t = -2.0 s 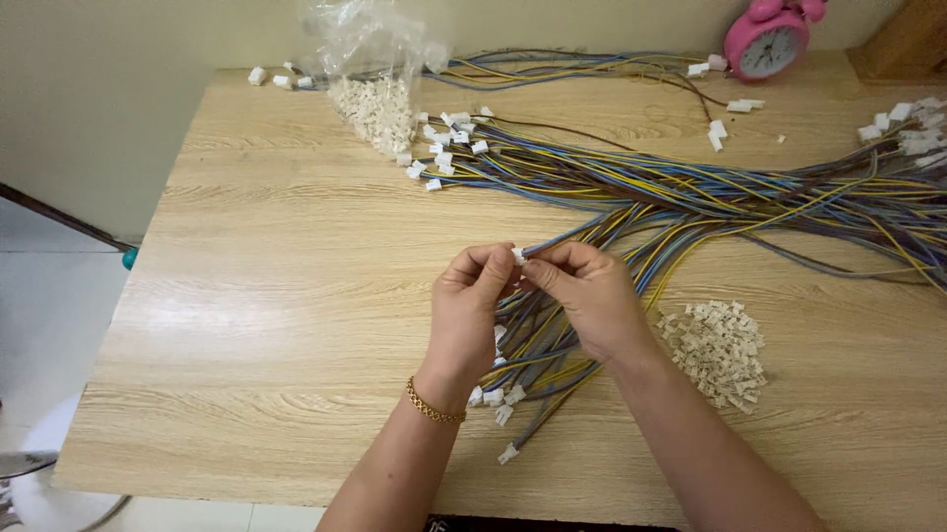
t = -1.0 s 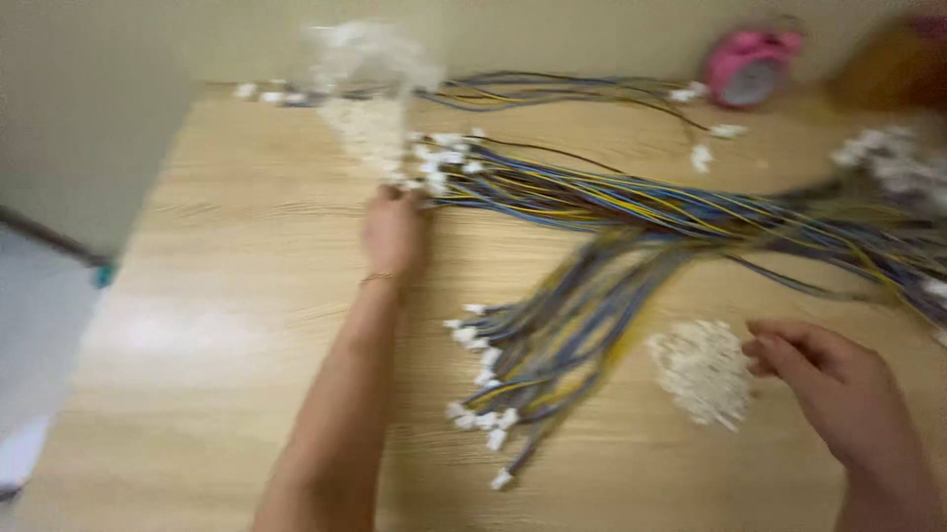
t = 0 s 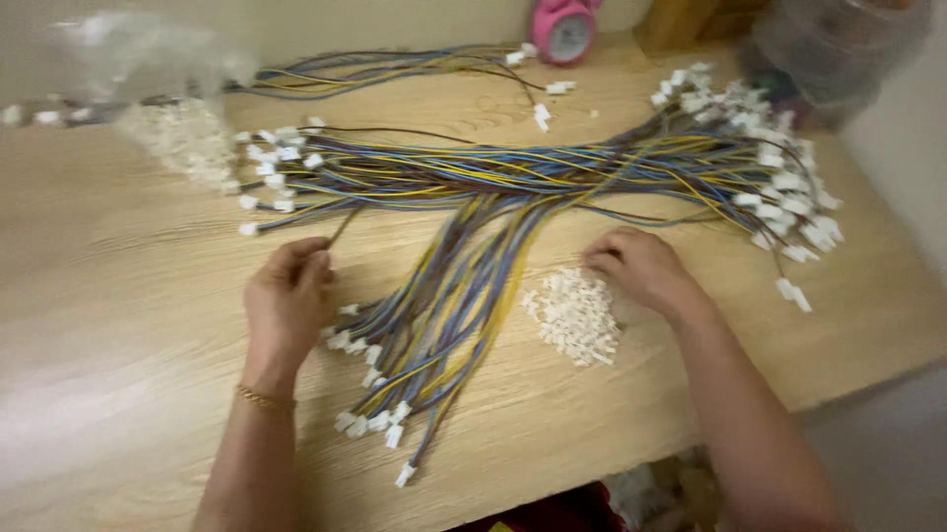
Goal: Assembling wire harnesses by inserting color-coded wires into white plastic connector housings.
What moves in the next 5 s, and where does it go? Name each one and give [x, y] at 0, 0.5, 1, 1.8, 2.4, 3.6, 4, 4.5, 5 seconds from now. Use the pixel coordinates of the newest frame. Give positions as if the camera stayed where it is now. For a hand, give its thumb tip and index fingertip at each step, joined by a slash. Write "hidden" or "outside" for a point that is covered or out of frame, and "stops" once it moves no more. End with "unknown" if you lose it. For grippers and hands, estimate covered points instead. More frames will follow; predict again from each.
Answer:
wire harness with white connector: [339, 233] [256, 273] [239, 288] [269, 294] [290, 281] [296, 291] [286, 292] [290, 295] [301, 299]
small white plastic clip: hidden [467, 257] [375, 274] [381, 285] [376, 270] hidden hidden hidden hidden
left hand: [323, 257]/[325, 247] [319, 270]/[324, 249] [323, 272]/[343, 265] [330, 272]/[342, 267] [344, 282]/[354, 267] [356, 284]/[364, 272] [347, 284]/[359, 273] [350, 285]/[360, 274] [357, 291]/[363, 278]
right hand: [588, 265]/[591, 259] [479, 253]/[461, 249] [392, 267]/[374, 266] [380, 296]/[375, 280] [376, 276]/[374, 271] [378, 279]/[378, 284] [375, 283]/[375, 287] [380, 282]/[375, 285] [376, 291]/[374, 294]

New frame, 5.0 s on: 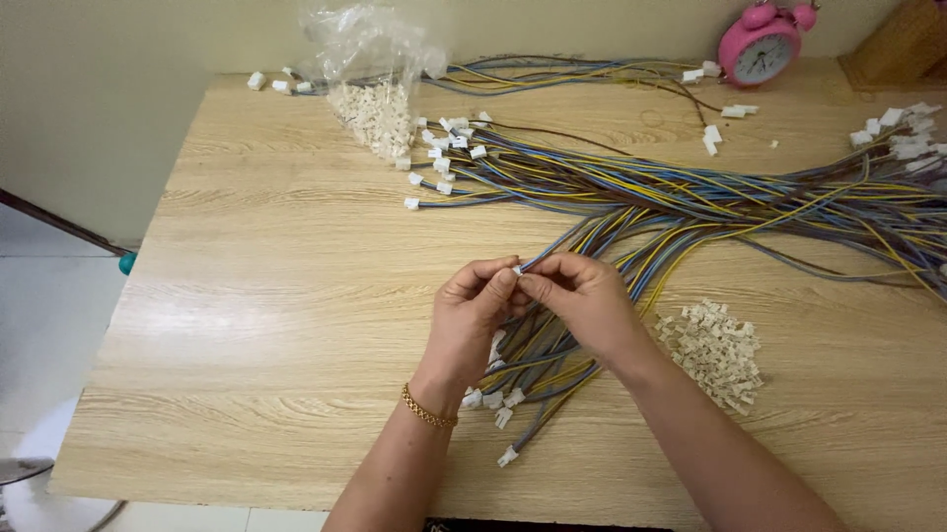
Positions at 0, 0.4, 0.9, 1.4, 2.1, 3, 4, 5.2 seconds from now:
wire harness with white connector: [533, 263] [482, 238] [474, 234] [480, 235] [513, 241] [528, 250] [524, 256] [524, 263]
left hand: [507, 274]/[514, 264] [452, 248]/[464, 242] [449, 241]/[459, 234] [454, 243]/[462, 236] [481, 246]/[487, 242] [499, 258]/[507, 257] [489, 258]/[500, 257] [494, 267]/[501, 266]
right hand: [526, 278]/[521, 281] [696, 254]/[693, 242] [729, 303]/[728, 297] [731, 305]/[736, 298] [521, 276]/[506, 266] [525, 266]/[519, 265] [523, 266]/[513, 269] [519, 274]/[518, 283]

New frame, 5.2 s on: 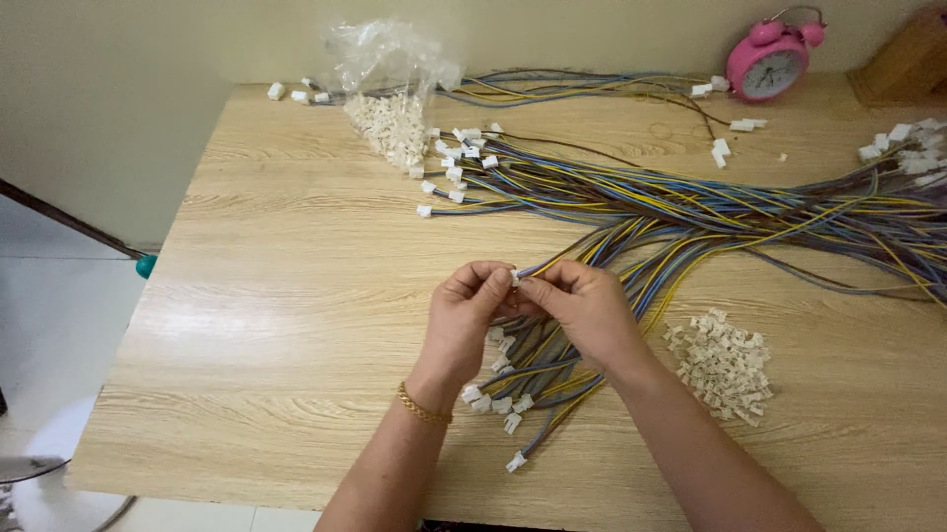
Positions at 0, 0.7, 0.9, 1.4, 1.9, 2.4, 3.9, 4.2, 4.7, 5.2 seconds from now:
wire harness with white connector: [531, 270] [465, 233] [475, 227] [508, 268] [496, 279] stops
wire harness with white connector: [442, 213] [442, 213] [442, 213] [442, 213] [454, 222] [496, 235] [517, 246] [527, 250] stops
small white plastic clip: hidden hidden hidden hidden hidden [624, 269] [521, 259] hidden hidden hidden
left hand: [502, 273]/[509, 273] [457, 249]/[452, 229] [460, 255]/[458, 229] [489, 272]/[491, 263] [437, 224]/[430, 212] [468, 241]/[477, 235] [483, 251]/[499, 250] [495, 258]/[509, 254] [502, 261]/[509, 265] [497, 260]/[508, 263]
right hand: [526, 281]/[526, 290] [759, 319]/[747, 312] [816, 315]/[810, 310] [723, 311]/[730, 309] [733, 317]/[747, 311] [639, 273]/[626, 261] [524, 265]/[518, 250] [519, 268]/[509, 249] [515, 273]/[508, 263] [526, 267]/[520, 262]

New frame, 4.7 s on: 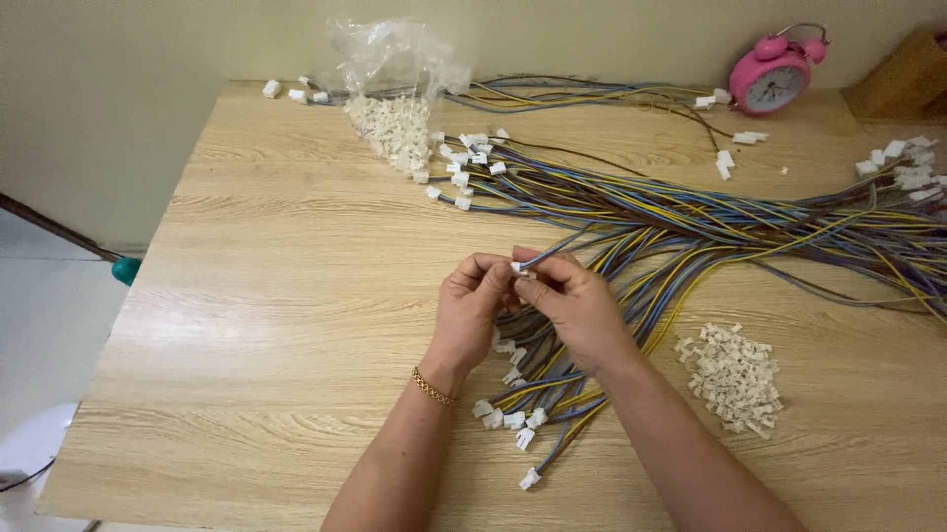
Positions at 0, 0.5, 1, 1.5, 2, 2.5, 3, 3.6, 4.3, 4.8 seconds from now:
wire harness with white connector: [534, 260] [535, 262] [535, 263] [533, 261] [536, 264] [501, 248] [481, 243] [492, 245] [507, 247] [516, 255]
left hand: [506, 268]/[513, 271] [502, 266]/[512, 269] [503, 269]/[509, 273] [498, 266]/[506, 269] [504, 271]/[509, 273] [464, 250]/[475, 265] [446, 242]/[456, 247] [455, 247]/[463, 251] [472, 248]/[481, 253] [480, 253]/[490, 258]
right hand: [521, 280]/[512, 269] [531, 274]/[525, 268] [527, 275]/[525, 277] [526, 272]/[520, 264] [526, 277]/[519, 271] [636, 289]/[627, 277] [739, 330]/[737, 318] [715, 292]/[714, 293] [514, 278]/[500, 272] [524, 271]/[516, 263]

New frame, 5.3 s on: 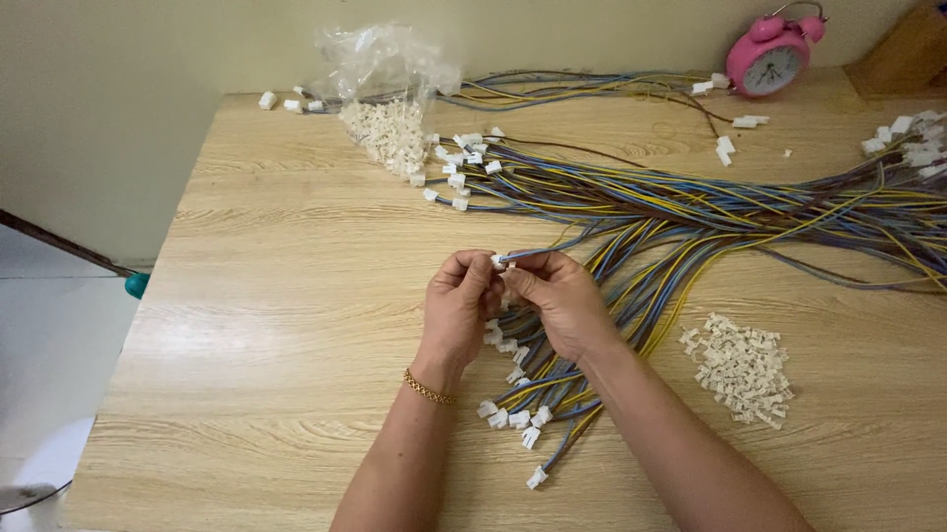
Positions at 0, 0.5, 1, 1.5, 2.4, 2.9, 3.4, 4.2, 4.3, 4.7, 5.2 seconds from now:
wire harness with white connector: [518, 254] [519, 257] [523, 261] [525, 262] [543, 298] hidden hidden hidden hidden hidden hidden
wire harness with white connector: [476, 208] [476, 208] [476, 208] [476, 208] [476, 208] [480, 210] [482, 237] [496, 242] [496, 242] [498, 238] [509, 225]
small white plastic clip: hidden hidden hidden hidden hidden hidden hidden hidden hidden [506, 257] [528, 234]
left hand: [481, 257]/[488, 261] [484, 260]/[491, 263] [490, 261]/[497, 265] [492, 260]/[497, 269] [518, 295]/[524, 297] [468, 212]/[463, 210] [467, 245]/[470, 234] [469, 239]/[475, 247] [465, 238]/[473, 244] [470, 237]/[477, 231] [484, 219]/[486, 211]
right hand: [513, 271]/[510, 261] [510, 271]/[505, 262] [519, 274]/[514, 274] [518, 276]/[514, 276] [548, 320]/[547, 320] [806, 318]/[802, 307] [699, 310]/[708, 308] [656, 261]/[647, 255] [603, 260]/[591, 260] [509, 261]/[500, 251] [526, 243]/[524, 227]

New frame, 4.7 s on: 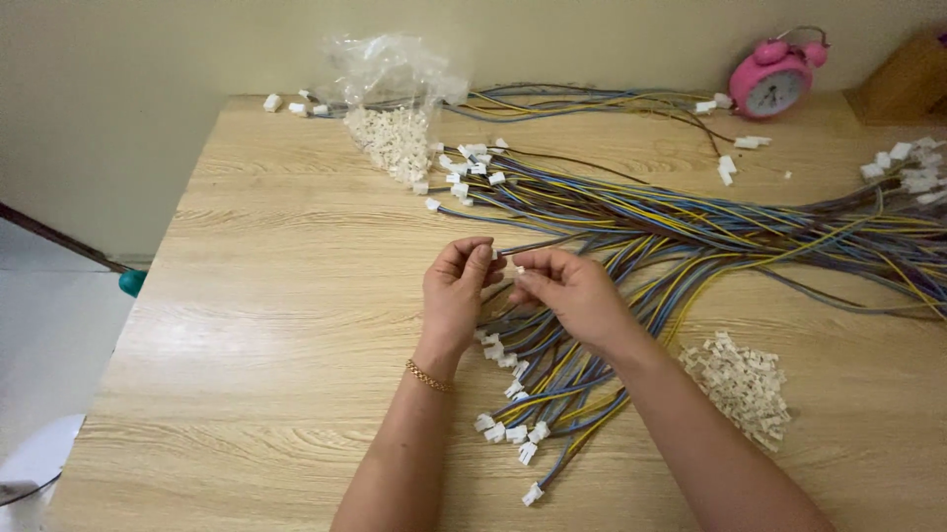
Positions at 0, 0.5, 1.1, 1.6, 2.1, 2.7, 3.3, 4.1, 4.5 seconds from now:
wire harness with white connector: [512, 251] [531, 240] [578, 285] [581, 297] [566, 285] [556, 282] [549, 284] [579, 291] [590, 292]
small white plastic clip: [521, 270] [549, 250] [606, 293] [608, 301] [575, 292] [569, 281] [575, 284] hidden hidden
left hand: [484, 249]/[490, 243] [505, 233]/[506, 225] [545, 271]/[542, 261] [547, 290]/[547, 277] [544, 287]/[542, 280] [539, 287]/[539, 281] [515, 281]/[514, 276] [546, 297]/[540, 287] [554, 299]/[554, 297]
right hand: [524, 275]/[514, 264] [546, 259]/[545, 243] [608, 300]/[597, 288] [609, 307]/[597, 290] [579, 297]/[571, 284] [575, 282]/[563, 271] [569, 297]/[567, 281] [575, 302]/[565, 297] [584, 303]/[573, 293]

